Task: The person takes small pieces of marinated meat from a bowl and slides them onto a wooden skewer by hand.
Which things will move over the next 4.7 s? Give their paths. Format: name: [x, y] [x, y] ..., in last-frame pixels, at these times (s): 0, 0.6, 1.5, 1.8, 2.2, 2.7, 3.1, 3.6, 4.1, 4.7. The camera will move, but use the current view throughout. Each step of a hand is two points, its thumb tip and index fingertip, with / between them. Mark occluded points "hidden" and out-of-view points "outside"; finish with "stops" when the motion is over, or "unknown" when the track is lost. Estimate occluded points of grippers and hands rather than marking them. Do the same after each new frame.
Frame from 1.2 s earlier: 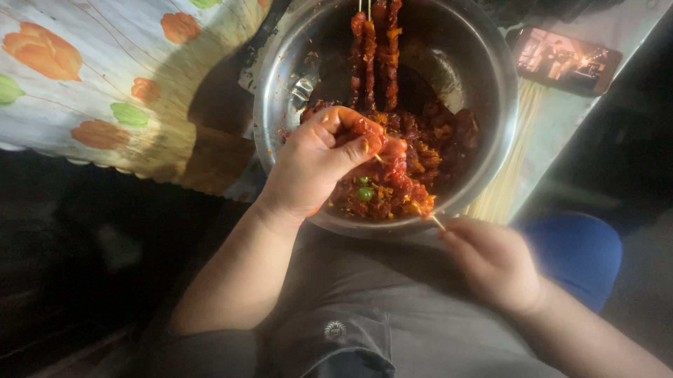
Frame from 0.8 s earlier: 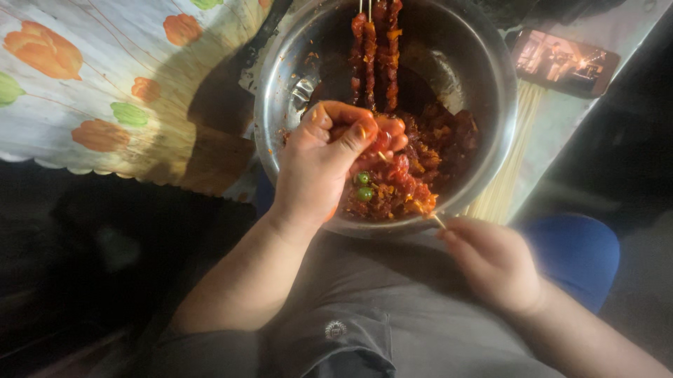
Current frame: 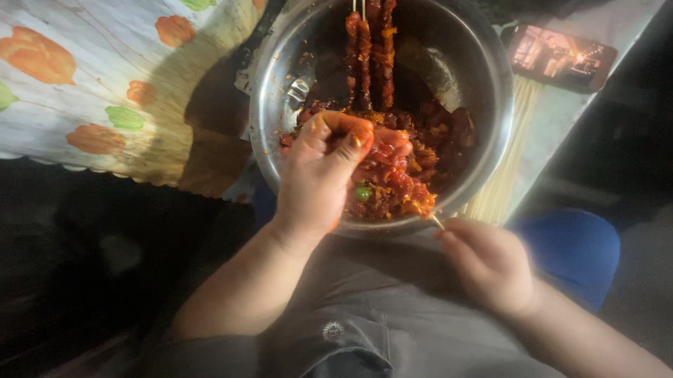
left hand: [358, 135]/[363, 132] [370, 143]/[371, 123] [431, 195]/[443, 192] [402, 157]/[414, 145] [416, 177]/[425, 158] [405, 171]/[411, 132] [401, 161]/[401, 138] [409, 176]/[405, 128] [385, 151]/[383, 115] [366, 142]/[370, 113]

